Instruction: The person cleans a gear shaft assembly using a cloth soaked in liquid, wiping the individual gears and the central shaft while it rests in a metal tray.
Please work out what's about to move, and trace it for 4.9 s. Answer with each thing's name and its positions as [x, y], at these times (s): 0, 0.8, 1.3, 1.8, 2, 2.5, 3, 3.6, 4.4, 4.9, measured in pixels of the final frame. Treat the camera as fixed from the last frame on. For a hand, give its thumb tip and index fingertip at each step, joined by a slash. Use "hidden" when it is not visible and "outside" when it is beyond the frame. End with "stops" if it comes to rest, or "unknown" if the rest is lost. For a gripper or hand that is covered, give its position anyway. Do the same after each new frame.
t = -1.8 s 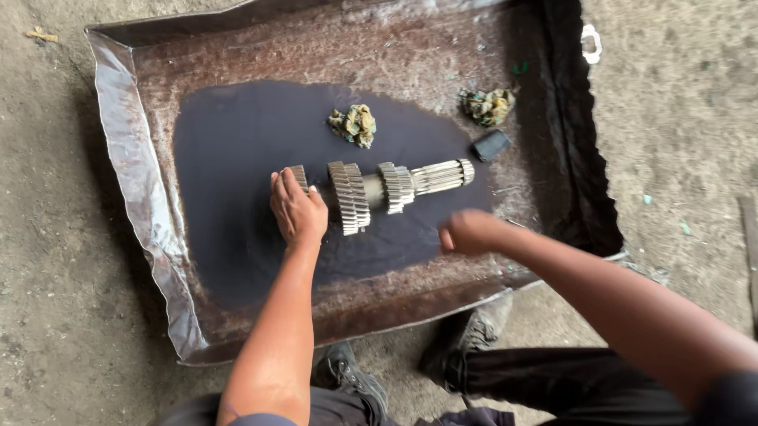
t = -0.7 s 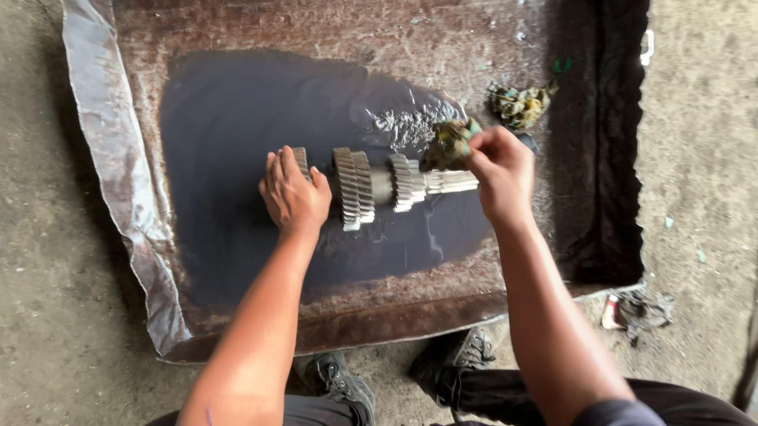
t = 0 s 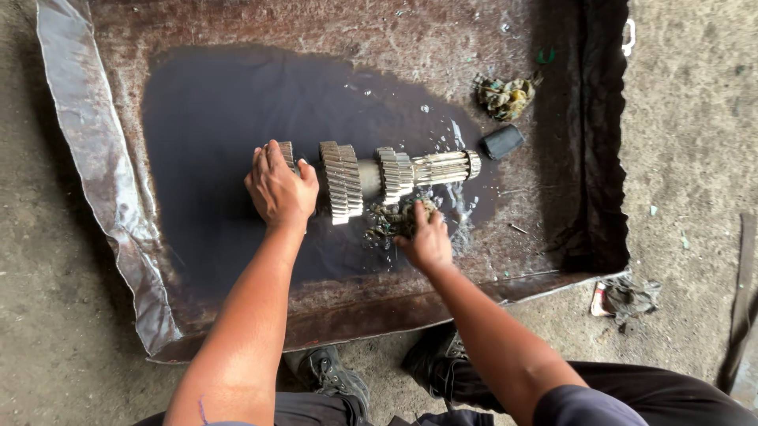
crumpled greenish rag: [400, 220] [371, 246] [313, 166] [312, 165] [324, 206] [382, 217] [370, 229] [346, 149] [354, 141] [368, 192]
right hand: [403, 237]/[420, 205] [392, 242]/[384, 237] [332, 175]/[323, 145] [327, 176]/[317, 161] [342, 221]/[330, 204] [369, 247]/[368, 224] [377, 248]/[369, 235] [360, 173]/[360, 151] [366, 154]/[370, 154] [382, 229]/[371, 217]

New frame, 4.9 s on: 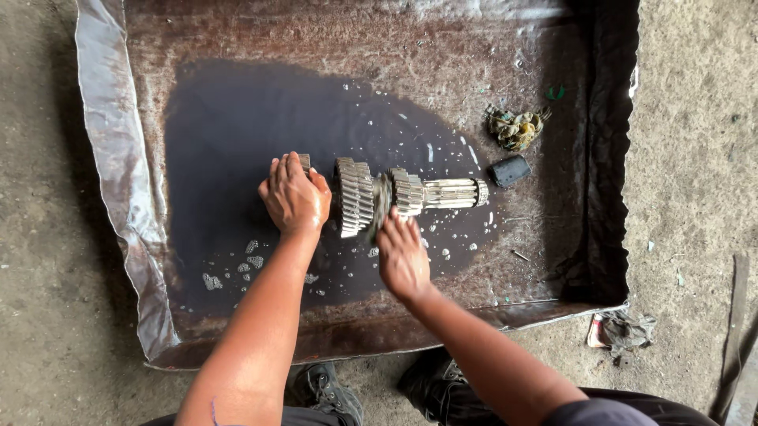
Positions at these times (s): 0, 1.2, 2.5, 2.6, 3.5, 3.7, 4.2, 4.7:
crumpled greenish rag: [381, 207] [340, 169] [403, 256] [413, 249] [451, 182] [448, 180] [472, 170] [411, 246]
left hand: [311, 169]/[292, 153] [306, 173]/[288, 155] [311, 195]/[285, 168] [311, 190]/[284, 164] [301, 184]/[282, 165] [301, 184]/[283, 169] [302, 191]/[289, 176] [301, 191]/[289, 178]
right hand: [391, 245]/[380, 231] [345, 183]/[352, 168] [418, 254]/[415, 240] [427, 253]/[426, 233] [454, 192]/[458, 178] [450, 190]/[449, 178] [477, 180]/[478, 162] [420, 247]/[423, 223]

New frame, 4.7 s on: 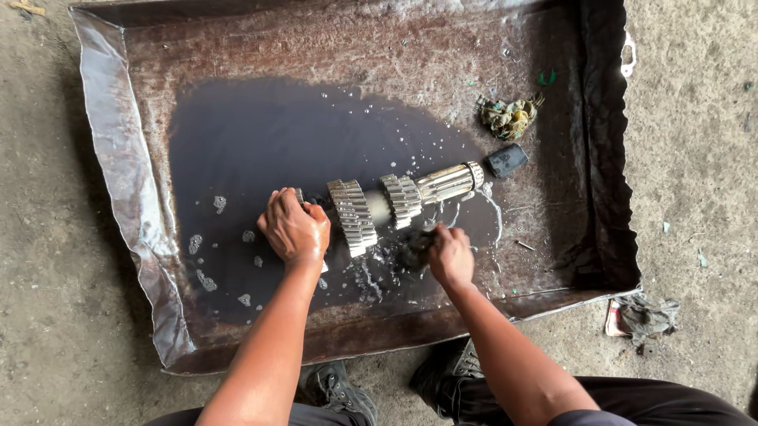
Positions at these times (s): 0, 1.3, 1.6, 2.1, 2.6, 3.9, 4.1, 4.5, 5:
metal gear shaft: [378, 207] [379, 206] [376, 208] [379, 207] [380, 206] [377, 190] [375, 186] stops
crumpled greenish rag: [418, 250] [431, 175] [378, 184] [436, 181] [453, 171] [428, 231] [433, 226] [472, 163] [476, 162]
left hand: [305, 203]/[293, 191] [307, 201]/[296, 190] [306, 202]/[295, 190] [307, 202]/[296, 189] [308, 205]/[298, 194] [296, 165]/[287, 165] [301, 155]/[284, 147] [302, 168]/[295, 153] [299, 168]/[294, 159]
right hand: [427, 250]/[429, 226] [429, 170]/[437, 171] [385, 175]/[386, 171] [442, 170]/[445, 172] [452, 165]/[459, 166] [422, 247]/[431, 221] [429, 244]/[434, 223] [464, 186]/[473, 177] [470, 178]/[476, 162]

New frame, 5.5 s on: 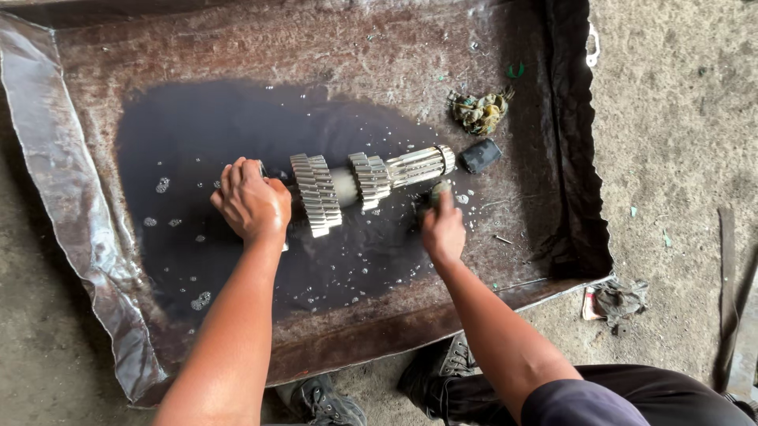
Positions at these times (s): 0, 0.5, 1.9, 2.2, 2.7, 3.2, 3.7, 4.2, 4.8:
metal gear shaft: [343, 187] [350, 198] [353, 198] [354, 194] [351, 198] [352, 202] [349, 191] stops
crumpled greenish rag: [437, 198] [388, 237] [429, 242] [452, 183] [463, 184] [374, 252] [403, 198] [353, 205] [406, 247]
left hand: [264, 179]/[258, 166] [282, 214]/[268, 197] [277, 191]/[270, 174] [277, 179]/[273, 166] [279, 201]/[268, 183] [282, 214]/[273, 197] [277, 186]/[266, 166] [274, 182]/[265, 163] [282, 200]/[239, 172]
right hand: [427, 214]/[441, 190] [408, 236]/[406, 223] [439, 230]/[434, 216] [456, 174]/[474, 160] [473, 169]/[476, 177] [386, 249]/[380, 229] [408, 209]/[411, 191] [373, 226]/[361, 217] [421, 159]/[415, 172]

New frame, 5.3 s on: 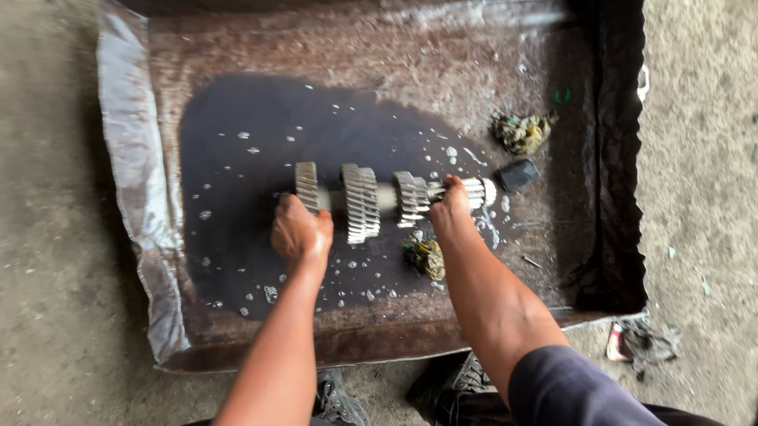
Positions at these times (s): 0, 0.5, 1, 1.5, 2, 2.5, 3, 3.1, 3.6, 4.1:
metal gear shaft: [386, 199] [420, 200] [479, 190] [430, 204] [352, 274] [361, 255] [356, 242] [357, 240] [366, 250] [373, 248]
crumpled greenish rag: [428, 258] [428, 258] [428, 258] [428, 258] [428, 258] [415, 242] [404, 229] [399, 227] [416, 181] [403, 197]
left hand: [320, 208]/[301, 207] [345, 206]/[328, 203] [392, 197]/[374, 191] [347, 146]/[316, 110] [448, 184]/[407, 146] [454, 138]/[390, 165] [429, 138]/[369, 166] [426, 138]/[370, 161] [424, 151]/[376, 157] [422, 150]/[382, 157]
right hand: [450, 174]/[447, 178] [510, 174]/[506, 178] [592, 156]/[613, 165] [464, 154]/[523, 141] [324, 202]/[373, 163] [338, 242]/[386, 178] [405, 240]/[415, 205] [407, 234]/[406, 215] [418, 207]/[404, 174] [414, 207]/[415, 187]

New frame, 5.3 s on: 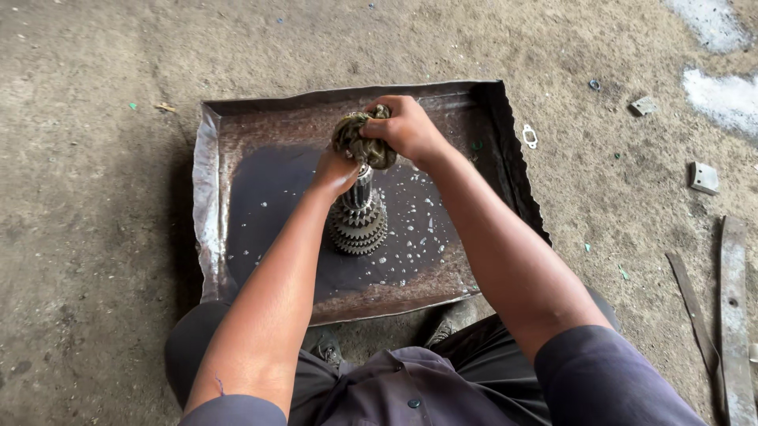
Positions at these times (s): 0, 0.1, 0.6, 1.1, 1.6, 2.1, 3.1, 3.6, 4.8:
metal gear shaft: [359, 206] [358, 205] [361, 205] [360, 203] [363, 210] [358, 210] [358, 208] [358, 203] [345, 175]
crumpled greenish rag: [362, 140] [356, 138] [350, 122] [337, 102] [322, 103] [321, 112] [349, 121] [404, 186] [388, 258]
left hand: [362, 153]/[356, 145] [363, 151]/[357, 144] [355, 141]/[353, 140] [351, 153]/[359, 147] [382, 168]/[363, 154] [374, 189]/[369, 148] [369, 183]/[363, 150] [368, 167]/[357, 154] [352, 162]/[347, 152]
right hand: [363, 131]/[363, 115] [358, 127]/[361, 114] [351, 119]/[347, 100] [331, 81]/[337, 80] [315, 76]/[323, 71] [311, 87]/[316, 94] [338, 98]/[344, 104] [406, 170]/[406, 177] [387, 245]/[382, 240]

